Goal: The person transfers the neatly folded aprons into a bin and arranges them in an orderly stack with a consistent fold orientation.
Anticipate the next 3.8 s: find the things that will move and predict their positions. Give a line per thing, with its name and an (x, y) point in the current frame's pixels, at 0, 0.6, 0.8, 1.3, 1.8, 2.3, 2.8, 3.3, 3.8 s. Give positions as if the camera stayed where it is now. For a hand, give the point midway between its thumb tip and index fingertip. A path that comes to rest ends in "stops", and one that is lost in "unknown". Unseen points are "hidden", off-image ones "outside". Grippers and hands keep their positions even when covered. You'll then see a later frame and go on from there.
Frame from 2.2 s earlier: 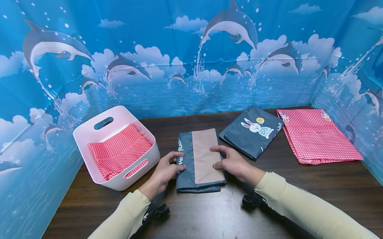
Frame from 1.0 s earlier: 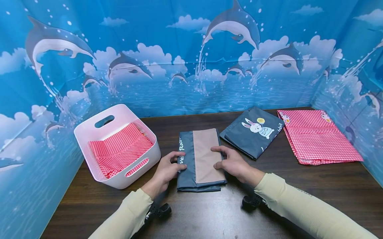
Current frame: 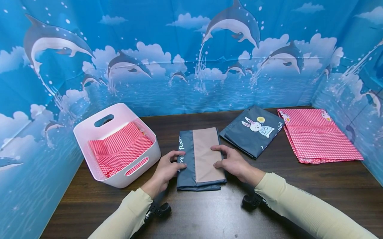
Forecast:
folded gray apron with beige panel: (200, 159) (200, 158) (200, 159) (200, 159) (201, 153) (199, 146) (198, 141) (196, 137) (195, 129)
left hand: (181, 160) (181, 159) (181, 159) (181, 158) (180, 153) (177, 145) (174, 140) (173, 136) (170, 129)
right hand: (208, 156) (208, 157) (208, 156) (208, 156) (209, 152) (210, 143) (209, 138) (209, 134) (208, 125)

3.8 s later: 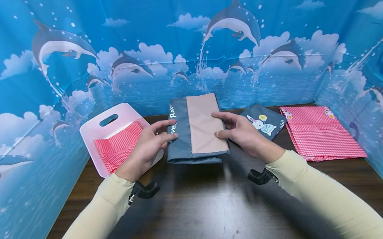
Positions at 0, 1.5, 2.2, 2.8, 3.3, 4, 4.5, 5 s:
folded gray apron with beige panel: (196, 127) (140, 131) (128, 134) (128, 135) (124, 134) (125, 135) (121, 134) (117, 134)
left hand: (172, 128) (116, 130) (104, 133) (103, 135) (100, 136) (99, 136) (96, 137) (96, 140)
right hand: (209, 124) (156, 127) (144, 128) (142, 130) (139, 129) (139, 129) (137, 127) (135, 128)

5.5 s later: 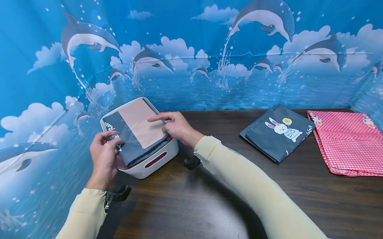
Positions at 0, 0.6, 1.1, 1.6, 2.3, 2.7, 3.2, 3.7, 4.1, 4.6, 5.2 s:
folded gray apron with beige panel: (135, 129) (135, 130) (137, 142) stops
left hand: (114, 135) (114, 135) (118, 135) (115, 134) (118, 131) (125, 135) (130, 135) (135, 136) (150, 128) (192, 115) (244, 135)
right hand: (152, 125) (153, 125) (149, 123) (151, 121) (174, 116) (181, 117) (183, 118) (184, 119) (198, 116) (235, 116) (268, 135)

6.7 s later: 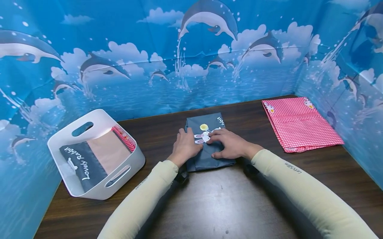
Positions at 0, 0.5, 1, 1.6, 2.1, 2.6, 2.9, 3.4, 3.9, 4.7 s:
left hand: (192, 137) (186, 137) (185, 144) (185, 141) stops
right hand: (205, 150) (204, 150) (212, 136) (212, 134) (209, 138) (207, 135) (208, 135) (210, 142) stops

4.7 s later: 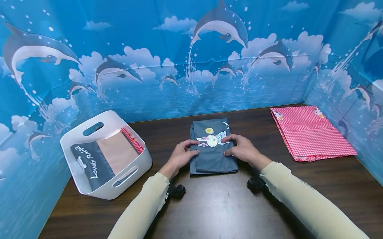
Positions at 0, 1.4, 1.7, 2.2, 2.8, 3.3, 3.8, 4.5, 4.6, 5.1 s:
folded gray apron with rabbit print: (212, 146) (213, 146) (213, 146) (212, 146) (212, 139) (208, 123) (206, 113) (199, 114) (196, 115) (174, 117)
left hand: (195, 146) (195, 147) (195, 147) (194, 147) (192, 139) (188, 123) (184, 113) (176, 113) (174, 113) (151, 116)
right hand: (218, 147) (218, 148) (218, 148) (218, 148) (218, 139) (217, 123) (215, 113) (208, 114) (205, 114) (188, 114)

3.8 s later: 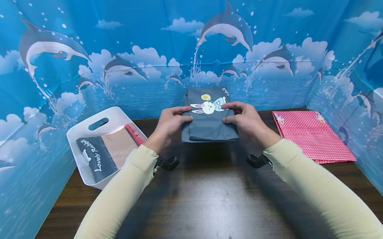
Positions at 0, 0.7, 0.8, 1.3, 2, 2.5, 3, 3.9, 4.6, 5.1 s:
folded gray apron with rabbit print: (209, 114) (202, 114) (199, 114) (178, 116) (147, 122) (123, 127) (107, 135) (92, 143) (92, 139) (96, 140)
left hand: (187, 112) (180, 112) (178, 112) (156, 114) (123, 121) (98, 127) (81, 134) (65, 145) (64, 143) (70, 143)
right hand: (217, 113) (211, 114) (209, 114) (191, 113) (163, 118) (142, 124) (125, 131) (112, 149) (113, 143) (116, 142)

